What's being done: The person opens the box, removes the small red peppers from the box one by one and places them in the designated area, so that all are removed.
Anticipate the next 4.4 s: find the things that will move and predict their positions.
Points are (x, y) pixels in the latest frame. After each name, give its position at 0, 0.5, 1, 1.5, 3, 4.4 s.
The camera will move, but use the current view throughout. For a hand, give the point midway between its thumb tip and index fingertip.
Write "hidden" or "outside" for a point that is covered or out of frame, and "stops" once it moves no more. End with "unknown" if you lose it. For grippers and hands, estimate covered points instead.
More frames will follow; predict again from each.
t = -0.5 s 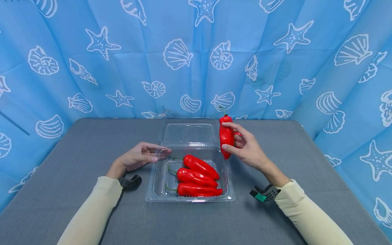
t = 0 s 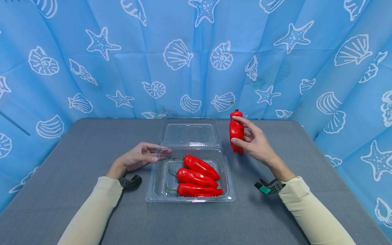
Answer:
red pepper: (236, 132) (248, 128) (252, 130) (253, 135) (251, 138) (251, 138)
right hand: (236, 129) (248, 125) (253, 127) (254, 131) stops

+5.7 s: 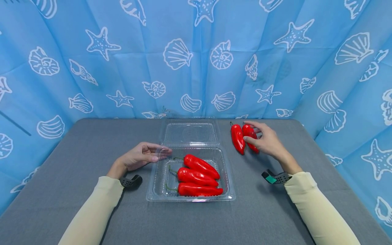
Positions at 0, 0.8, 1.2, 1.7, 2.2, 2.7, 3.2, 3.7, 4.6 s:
right hand: (249, 130) (236, 136) (230, 141) (221, 149) (214, 158) (204, 170) (199, 181) (197, 185) (197, 192)

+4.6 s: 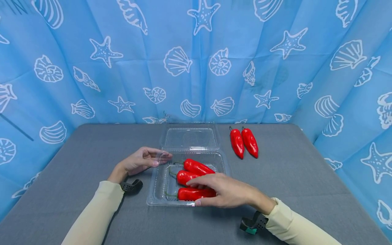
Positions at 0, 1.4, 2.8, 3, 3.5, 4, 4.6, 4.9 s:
red pepper: (196, 195) (194, 197) (197, 185) (197, 182) (201, 176) (207, 167) (218, 154) (223, 149)
right hand: (196, 195) (194, 198) (200, 190) (200, 187) (203, 180) (208, 170) (219, 154) (224, 149)

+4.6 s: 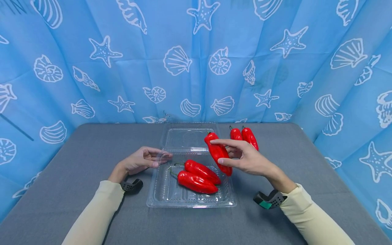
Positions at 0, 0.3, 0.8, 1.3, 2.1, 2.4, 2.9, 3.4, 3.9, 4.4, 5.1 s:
red pepper: (218, 153) (223, 149) (230, 143) (238, 139) (247, 134) (252, 134) (259, 132) (264, 134) (265, 138) (264, 140) (263, 141)
right hand: (219, 154) (224, 149) (231, 142) (239, 136) (249, 132) (253, 130) (260, 128) (265, 130) (265, 133) (264, 135) (263, 137)

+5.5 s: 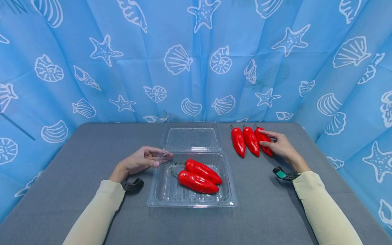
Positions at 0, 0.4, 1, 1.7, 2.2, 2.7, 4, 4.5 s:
right hand: (264, 137) (264, 136) (264, 136) (265, 130) (260, 128) (254, 129) (232, 144) (223, 152)

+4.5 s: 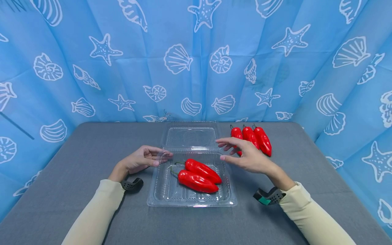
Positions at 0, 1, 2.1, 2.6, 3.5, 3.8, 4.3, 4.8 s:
red pepper: (197, 182) (197, 182) (197, 182) (193, 182) (189, 186) (189, 187) (190, 185) (196, 175)
right hand: (223, 152) (210, 165) (196, 180) (193, 185) (186, 192) (186, 194) (187, 188) (193, 178)

